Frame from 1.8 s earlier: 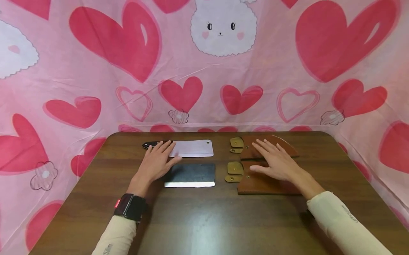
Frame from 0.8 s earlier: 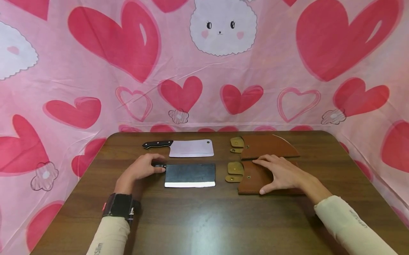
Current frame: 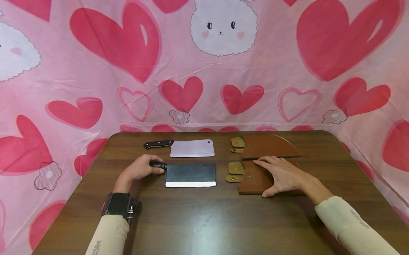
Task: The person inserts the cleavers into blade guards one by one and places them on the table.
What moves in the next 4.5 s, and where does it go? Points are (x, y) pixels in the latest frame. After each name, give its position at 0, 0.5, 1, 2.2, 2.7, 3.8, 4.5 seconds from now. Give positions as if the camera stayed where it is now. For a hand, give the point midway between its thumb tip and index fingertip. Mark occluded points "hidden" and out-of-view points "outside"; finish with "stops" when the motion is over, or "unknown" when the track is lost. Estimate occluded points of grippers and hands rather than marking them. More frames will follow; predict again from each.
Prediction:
dark-bladed cleaver: (185, 174) (185, 173) (187, 170) (195, 161) (196, 160) (199, 159) (200, 159)
rectangular brown leather blade guard: (268, 177) (264, 174) (262, 172) (254, 165) (252, 163) (247, 162) (242, 162)
left hand: (162, 169) (162, 168) (164, 164) (171, 156) (172, 155) (174, 152) (175, 152)
right hand: (258, 179) (255, 175) (253, 173) (245, 166) (243, 165) (238, 163) (233, 163)

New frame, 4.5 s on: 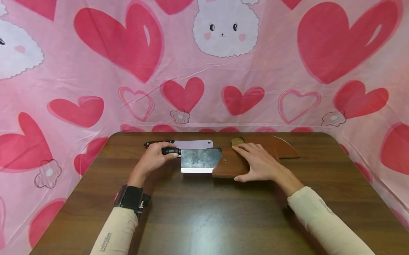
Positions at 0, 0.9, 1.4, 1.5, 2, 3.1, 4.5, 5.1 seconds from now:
dark-bladed cleaver: (201, 159) (206, 159) (207, 159) (208, 159) (210, 159) (213, 160) (216, 161) (217, 162)
rectangular brown leather blade guard: (242, 162) (235, 163) (232, 162) (232, 162) (229, 163) (225, 163) (222, 164) (221, 166)
left hand: (176, 152) (182, 152) (183, 152) (183, 152) (186, 152) (188, 153) (193, 153) (194, 155)
right hand: (234, 164) (226, 164) (223, 164) (223, 164) (220, 165) (216, 165) (212, 166) (211, 168)

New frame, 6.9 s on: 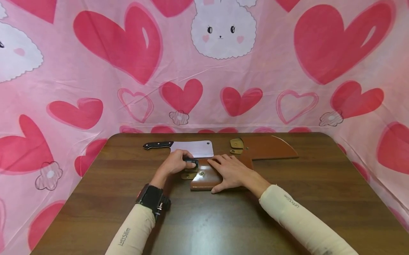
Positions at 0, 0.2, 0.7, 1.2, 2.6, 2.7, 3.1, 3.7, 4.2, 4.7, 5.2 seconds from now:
silver cleaver with black handle: (188, 147) (188, 147) (188, 147) (188, 147) (188, 147) (188, 147) (187, 149) (188, 146) (191, 145) (194, 143) (197, 144)
curved brown leather blade guard: (264, 147) (264, 147) (264, 147) (264, 147) (264, 147) (264, 147) (264, 147) (263, 146) (261, 145) (256, 146) (252, 146)
left hand: (193, 164) (193, 164) (187, 153) (179, 140) (165, 144) (164, 144) (164, 145) (163, 145) (166, 144) (168, 141) (172, 141)
right hand: (208, 176) (209, 176) (214, 172) (234, 153) (257, 149) (257, 149) (257, 149) (257, 146) (255, 145) (250, 147) (245, 147)

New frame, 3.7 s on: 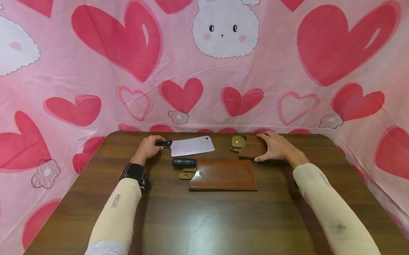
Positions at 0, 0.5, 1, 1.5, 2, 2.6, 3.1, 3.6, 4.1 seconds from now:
silver cleaver with black handle: (188, 147) (191, 145) (193, 144) (197, 144) (200, 145) (203, 146) (206, 146) (209, 146) (211, 146)
curved brown leather blade guard: (263, 147) (261, 147) (256, 147) (252, 147) (250, 148) (247, 149) (242, 149) (240, 149) (236, 149)
left hand: (162, 145) (165, 143) (167, 140) (171, 140) (173, 140) (177, 140) (180, 140) (183, 139) (185, 139)
right hand: (257, 147) (255, 146) (250, 148) (245, 148) (242, 149) (240, 149) (235, 149) (233, 149) (229, 149)

